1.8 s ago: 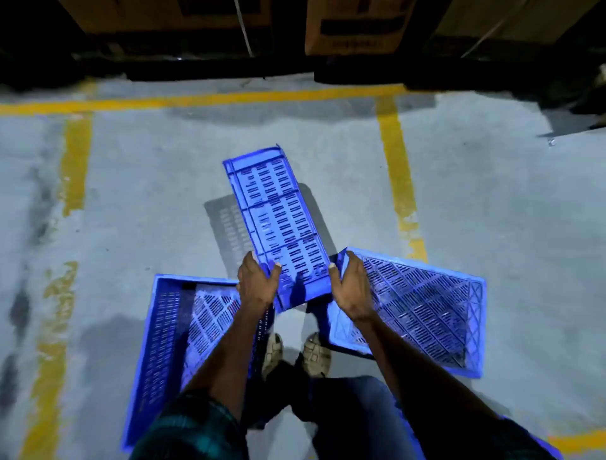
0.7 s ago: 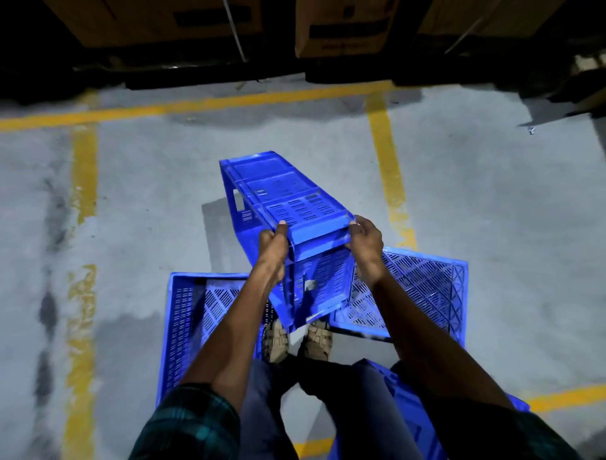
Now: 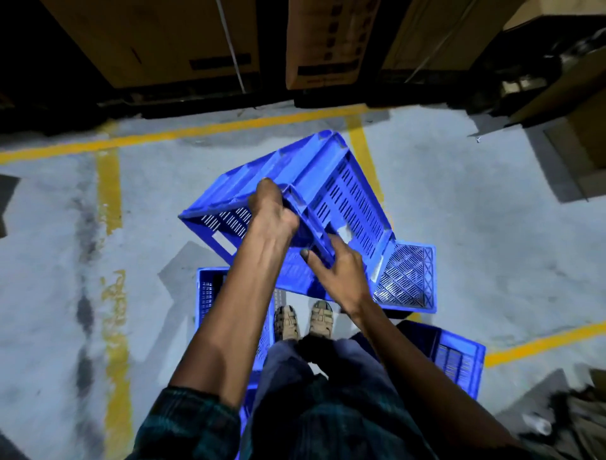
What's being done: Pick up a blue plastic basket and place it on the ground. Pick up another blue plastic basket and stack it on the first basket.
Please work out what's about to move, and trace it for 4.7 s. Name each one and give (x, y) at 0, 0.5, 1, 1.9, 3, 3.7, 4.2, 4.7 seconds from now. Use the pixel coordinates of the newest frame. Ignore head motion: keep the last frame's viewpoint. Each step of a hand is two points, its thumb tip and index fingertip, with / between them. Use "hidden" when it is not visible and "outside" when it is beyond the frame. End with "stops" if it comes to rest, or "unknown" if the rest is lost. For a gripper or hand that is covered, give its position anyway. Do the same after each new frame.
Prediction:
blue plastic basket with solid bottom: (294, 213) (279, 210) (289, 228) (277, 172) (281, 140) (279, 145) stops
left hand: (279, 191)/(287, 178) (203, 188)/(243, 202) (184, 211)/(167, 220) (194, 177)/(192, 194) (242, 129)/(240, 141) (245, 137)/(241, 148) (277, 95)/(265, 98) (336, 31)/(332, 35)
right hand: (307, 249)/(318, 245) (322, 208)/(332, 230) (349, 218)/(357, 247) (366, 119)/(368, 140) (314, 117)/(322, 122) (310, 126)/(317, 125) (302, 91)/(314, 87) (354, 57)/(373, 50)

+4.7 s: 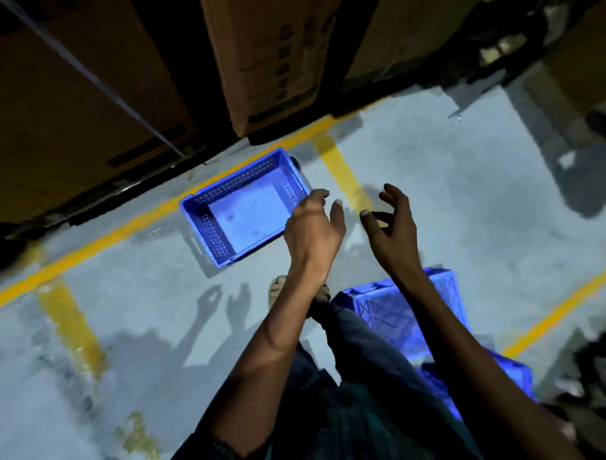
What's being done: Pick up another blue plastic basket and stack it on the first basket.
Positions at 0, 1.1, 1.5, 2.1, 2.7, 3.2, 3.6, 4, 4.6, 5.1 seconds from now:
blue plastic basket with lattice bottom: (402, 318) (441, 326) (420, 317) (444, 336) (472, 353) (496, 330) (496, 329) (469, 347) (491, 420) (455, 420)
left hand: (341, 202)/(331, 194) (405, 316)/(400, 312) (378, 310)/(360, 301) (412, 322)/(392, 324) (463, 318)/(447, 299) (458, 303)/(448, 285) (445, 311)/(439, 288) (402, 325)/(384, 308) (348, 329)/(316, 316) (292, 313)/(270, 311)
right hand: (370, 216)/(391, 191) (432, 358)/(435, 358) (400, 352)/(389, 362) (429, 378)/(420, 381) (496, 369)/(505, 378) (453, 345)/(470, 341) (460, 334)/(469, 335) (479, 340)/(486, 345) outside outside

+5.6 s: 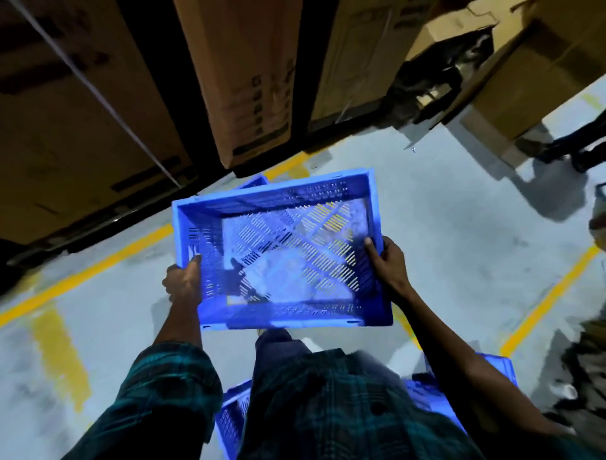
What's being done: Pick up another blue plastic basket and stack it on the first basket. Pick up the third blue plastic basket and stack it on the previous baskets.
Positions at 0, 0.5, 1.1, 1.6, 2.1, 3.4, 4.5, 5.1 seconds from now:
blue plastic basket with lattice bottom: (282, 251) (266, 248) (247, 231) (245, 233) (239, 239) (205, 219) stops
blue plastic basket with lattice bottom: (483, 372) (483, 372) (483, 372) (483, 372) (483, 372) (483, 372) (483, 372) (504, 431)
left hand: (199, 253)/(187, 270) (186, 249)/(183, 272) (192, 226)/(190, 240) (192, 237)/(191, 238) (191, 238)/(177, 239) (323, 252)/(317, 238) (517, 405)/(521, 395) (503, 385)/(512, 386)
right hand: (364, 238)/(366, 251) (320, 191)/(326, 197) (287, 178)/(290, 182) (281, 176)/(285, 179) (281, 192)/(283, 184) (363, 269)/(377, 262) (527, 458)/outside (519, 430)/(530, 436)

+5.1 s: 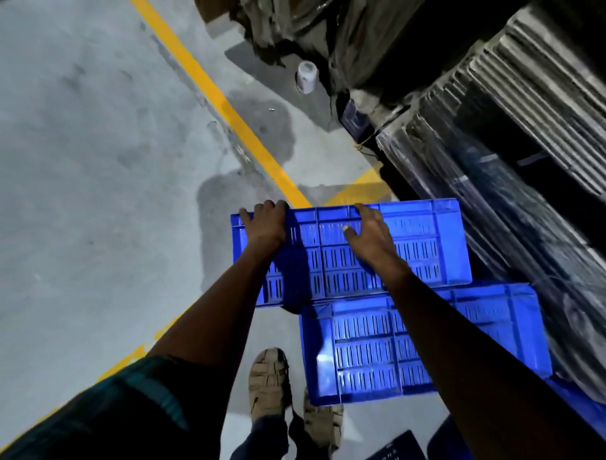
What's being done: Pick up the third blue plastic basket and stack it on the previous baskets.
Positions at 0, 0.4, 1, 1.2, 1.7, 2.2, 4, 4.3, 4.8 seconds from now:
blue plastic basket with lattice bottom: (350, 251) (334, 266) (157, 321) outside hidden hidden hidden hidden hidden
left hand: (278, 234)/(281, 210) (253, 261)/(250, 243) outside outside unknown
right hand: (347, 227)/(357, 203) (338, 240)/(340, 209) (216, 342)/(279, 320) outside/(189, 436) unknown

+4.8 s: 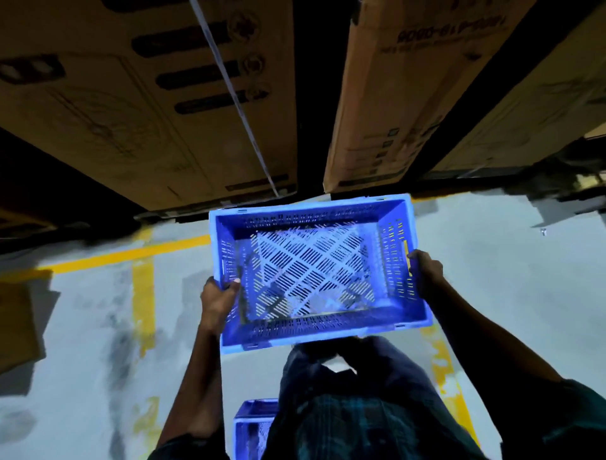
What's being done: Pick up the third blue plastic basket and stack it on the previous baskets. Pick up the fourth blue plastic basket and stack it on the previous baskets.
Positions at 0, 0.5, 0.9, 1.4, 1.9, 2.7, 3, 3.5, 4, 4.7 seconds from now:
blue plastic basket with lattice bottom: (318, 272) (327, 246) (323, 245) (320, 250) (320, 248) (322, 229) stops
left hand: (237, 282)/(232, 284) (264, 246)/(258, 247) (257, 240)/(252, 242) (258, 247)/(254, 248) (264, 244)/(254, 244) (307, 254)/(297, 233) (320, 280)/(308, 256) (312, 420)/(286, 403) outside outside
right hand: (410, 257)/(408, 259) (390, 222)/(393, 227) (386, 222)/(393, 226) (386, 231)/(396, 228) (381, 228)/(399, 225) (402, 272)/(417, 269) (429, 285)/(445, 278) (423, 359)/(428, 340) outside/(298, 455) outside

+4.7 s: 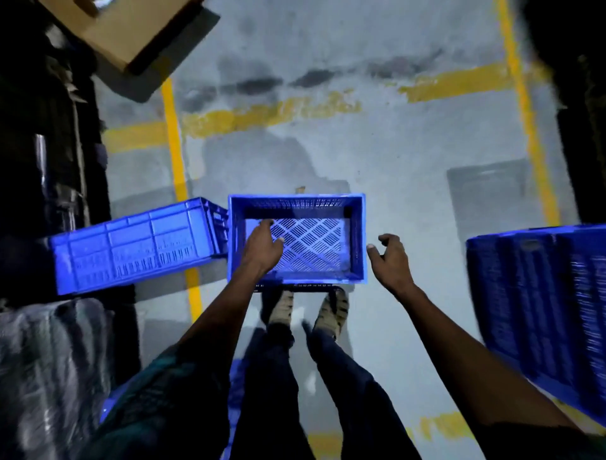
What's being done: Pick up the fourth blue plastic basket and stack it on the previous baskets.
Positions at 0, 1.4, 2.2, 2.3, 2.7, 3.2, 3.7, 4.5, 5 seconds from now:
blue plastic basket with lattice bottom: (296, 241) (326, 248) (376, 289) (395, 296) (481, 334) outside outside outside outside
left hand: (280, 241)/(270, 226) (264, 222)/(240, 226) (257, 225)/(235, 199) (282, 237)/(257, 205) (486, 282)/(471, 254) outside outside outside outside
right hand: (367, 249)/(378, 245) (405, 262)/(413, 262) outside outside outside outside outside outside outside

